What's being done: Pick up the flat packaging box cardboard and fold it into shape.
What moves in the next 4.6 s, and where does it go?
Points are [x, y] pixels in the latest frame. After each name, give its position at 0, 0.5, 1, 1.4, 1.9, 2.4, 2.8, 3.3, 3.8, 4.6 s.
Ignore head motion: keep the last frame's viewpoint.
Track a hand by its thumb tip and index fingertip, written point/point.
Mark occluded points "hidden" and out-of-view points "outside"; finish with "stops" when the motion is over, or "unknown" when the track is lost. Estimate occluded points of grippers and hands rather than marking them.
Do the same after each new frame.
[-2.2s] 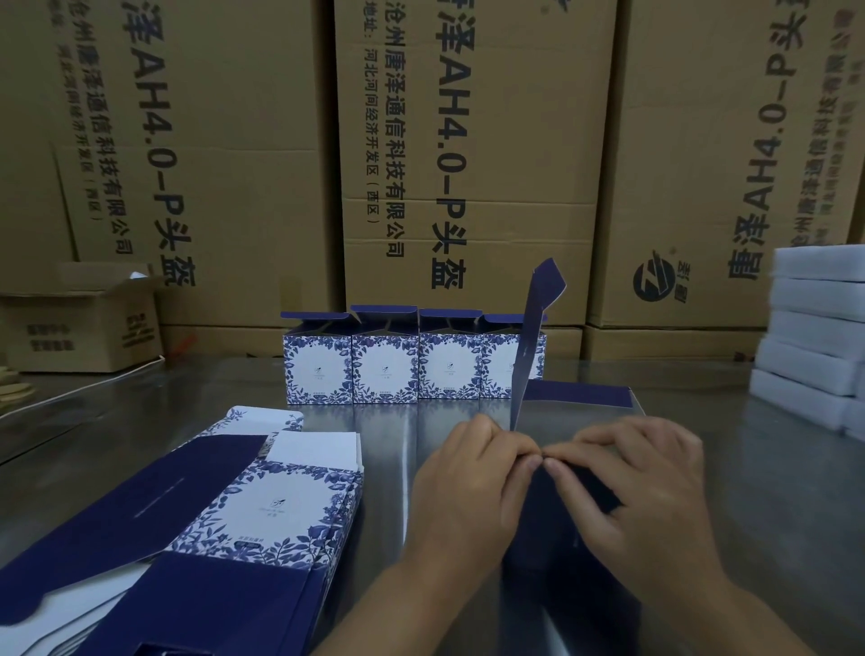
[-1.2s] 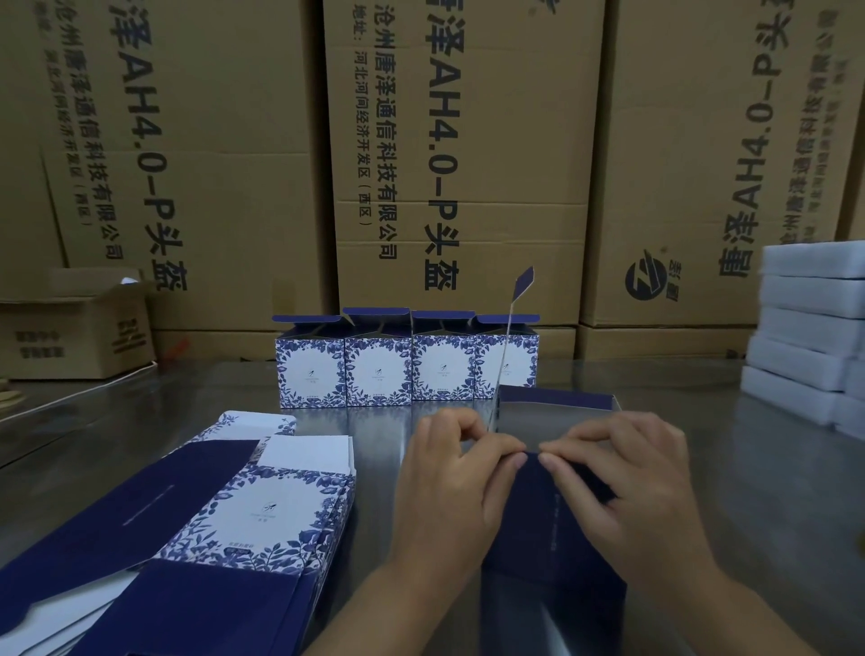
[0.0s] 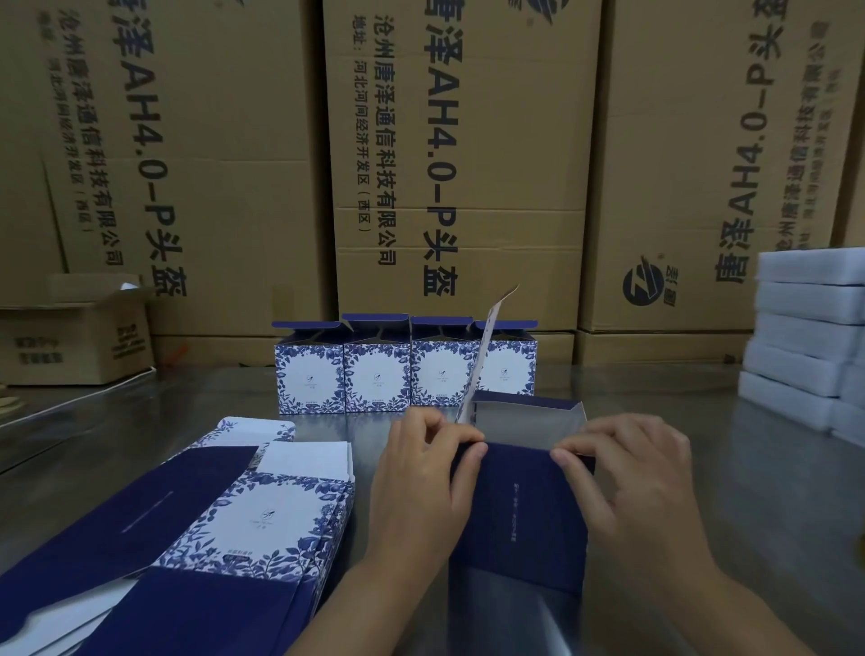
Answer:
navy and white floral packaging box: [522, 484] [512, 481] [513, 482] [510, 482] [525, 496] [531, 510] [541, 515] [546, 521] [552, 535] [545, 532]
left hand: [476, 437]/[475, 436] [467, 433]/[465, 431] [463, 436]/[461, 431] [462, 437]/[461, 430] [441, 415]/[447, 438] [446, 418]/[459, 432] [455, 422]/[453, 427] [454, 419]/[458, 415] [428, 418]/[463, 420] [456, 430]/[465, 409]
right hand: [563, 446]/[555, 450] [567, 445]/[563, 448] [567, 446]/[568, 448] [569, 446]/[569, 452] [646, 417]/[618, 404] [602, 421]/[578, 415] [583, 437]/[556, 414] [583, 434]/[560, 409] [596, 429]/[558, 416] [588, 429]/[561, 408]

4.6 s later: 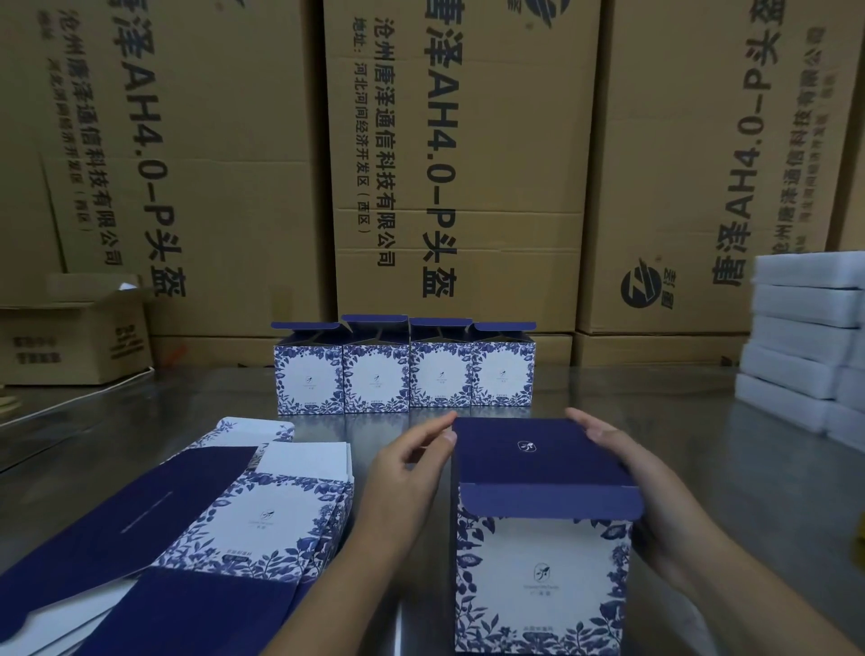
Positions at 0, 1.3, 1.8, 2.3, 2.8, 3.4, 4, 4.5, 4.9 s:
navy and white floral packaging box: [543, 533] [525, 502] [523, 500] [521, 499] [521, 500] [520, 499] [521, 500] [521, 500] [510, 490]
left hand: [455, 431]/[464, 410] [466, 437]/[464, 405] [460, 443]/[506, 423] [520, 464]/[523, 441] [518, 455]/[522, 446] [522, 457]/[526, 444] [524, 455]/[530, 449] [511, 462]/[516, 446] [487, 455]/[497, 434]
right hand: [586, 431]/[560, 410] [572, 435]/[555, 418] [568, 446]/[548, 425] [556, 453]/[539, 436] [533, 478]/[530, 446] [517, 470]/[523, 452] [528, 473]/[523, 455] [538, 476]/[546, 462] [553, 466]/[557, 456]

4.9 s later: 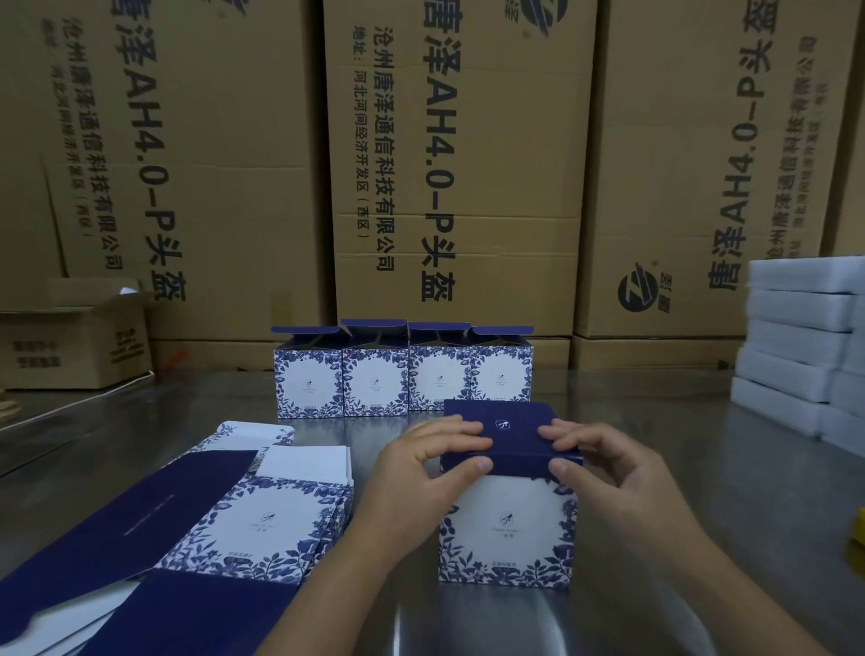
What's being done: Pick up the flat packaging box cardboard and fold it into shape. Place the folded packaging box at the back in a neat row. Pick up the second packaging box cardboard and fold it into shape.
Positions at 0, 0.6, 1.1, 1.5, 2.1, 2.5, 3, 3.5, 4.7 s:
navy and white floral packaging box: [507, 492] [507, 484] [507, 486] [486, 448] [373, 397] [318, 386] [294, 379] [312, 362] [289, 371]
navy and white floral box cardboard: [196, 536] [196, 536] [196, 536] [196, 536] [196, 536] [196, 536] [196, 536] [196, 536] [174, 564]
floral box with loose navy lid: [376, 372] [376, 372] [376, 372] [376, 372] [376, 372] [376, 372] [357, 350] [367, 348] [366, 358]
floral box with loose navy lid: [309, 375] [309, 375] [309, 375] [309, 375] [309, 375] [309, 375] [303, 332] [311, 322] [301, 317]
left hand: [485, 458]/[494, 437] [469, 450]/[480, 440] [482, 451]/[496, 435] [467, 414]/[469, 393] [359, 377]/[363, 365] [305, 369]/[307, 358] [274, 360]/[278, 353] [285, 358]/[286, 349] [284, 464]/[259, 448]
right hand: [549, 468]/[553, 459] [552, 460]/[561, 459] [533, 464]/[531, 450] [509, 439]/[511, 414] [394, 390]/[397, 375] [338, 377]/[341, 366] [307, 364]/[310, 354] [309, 422]/[334, 380] [364, 546]/[370, 578]

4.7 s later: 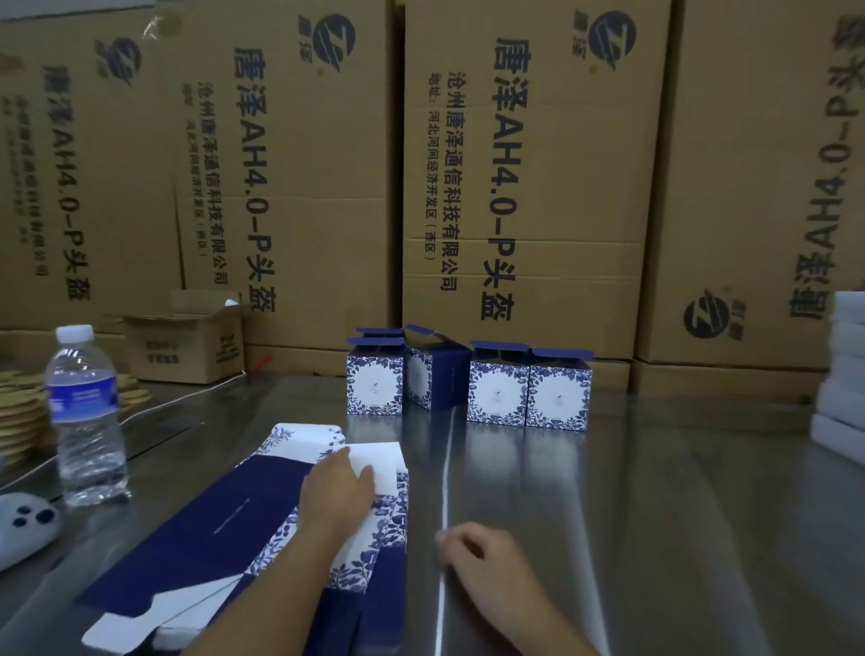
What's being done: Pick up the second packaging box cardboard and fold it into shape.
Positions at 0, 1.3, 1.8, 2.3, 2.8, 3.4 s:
navy and white floral box cardboard: [277, 534] [312, 540] [307, 546] [298, 538] [348, 527] [417, 456]
left hand: [364, 461]/[343, 445] [331, 419]/[330, 398] [342, 440]/[313, 426] [286, 460]/[239, 452] [288, 426]/[267, 431] [256, 434]/[288, 445]
right hand: [435, 537]/[440, 564] [391, 528]/[391, 538] [402, 529]/[406, 540] [397, 514]/[420, 558] [438, 504]/[423, 515] [474, 501]/[462, 494]

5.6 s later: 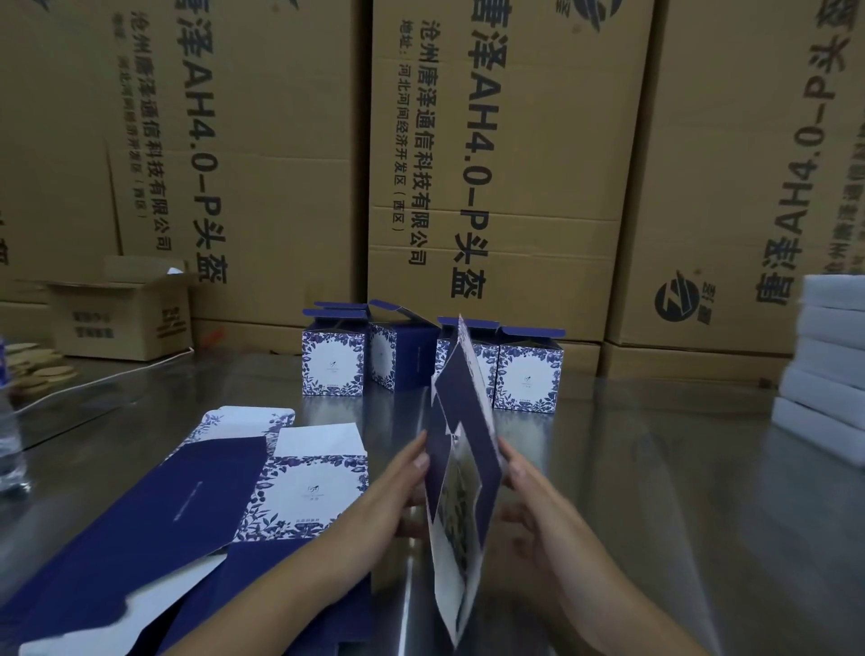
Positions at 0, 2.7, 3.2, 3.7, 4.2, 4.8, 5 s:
navy and white floral box cardboard: [464, 467] [446, 460] [492, 497] [489, 471] [446, 465] [482, 480] [493, 499]
left hand: [441, 456]/[453, 445] [412, 439]/[462, 456] [425, 506]/[425, 482] [430, 460]/[427, 429] [454, 482]/[475, 464] [429, 490]/[454, 467] [423, 485]/[441, 453]
right hand: [512, 467]/[490, 431] [522, 454]/[501, 434] [584, 520]/[586, 519] [549, 459]/[518, 454] [470, 488]/[457, 445] [507, 480]/[505, 435] [526, 478]/[527, 435]

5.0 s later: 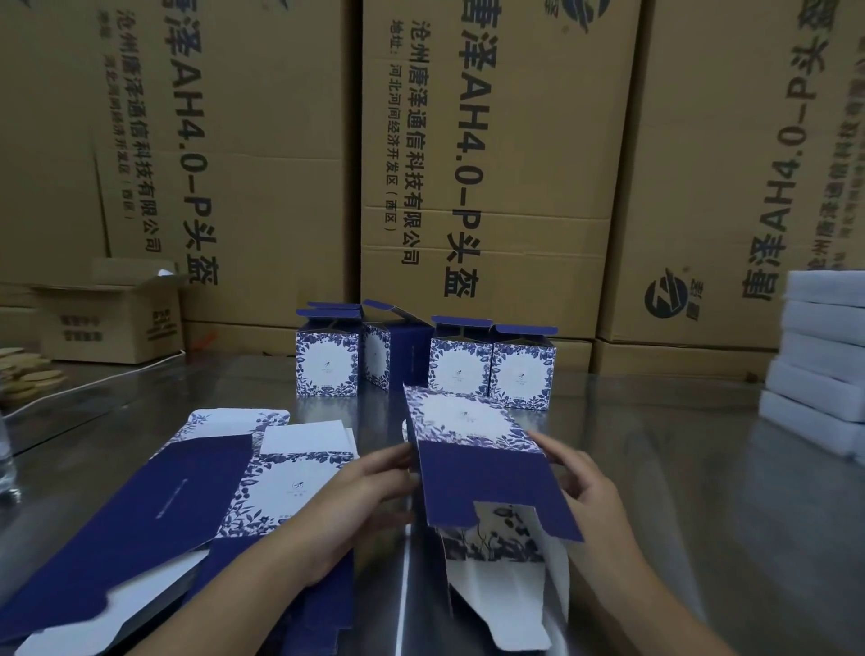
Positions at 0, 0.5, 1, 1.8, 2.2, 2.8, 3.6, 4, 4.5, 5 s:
navy and white floral box cardboard: [489, 494] [482, 496] [460, 482] [465, 488] [467, 492] [472, 503] [466, 505] [469, 512] [467, 512] [462, 501]
left hand: [419, 482]/[437, 450] [447, 487]/[424, 410] [399, 464]/[415, 443] [387, 470]/[421, 441] [394, 472]/[426, 438] [425, 471]/[441, 446] [426, 466]/[436, 460] [455, 481]/[466, 460] [463, 482]/[473, 461] [431, 467]/[440, 450]
right hand: [521, 473]/[522, 430] [517, 482]/[532, 431] [501, 491]/[515, 439] [528, 491]/[492, 453] [532, 493]/[487, 465] [525, 498]/[489, 456] [509, 475]/[503, 463] [490, 482]/[490, 466] [467, 482]/[463, 468] [498, 469]/[494, 450]

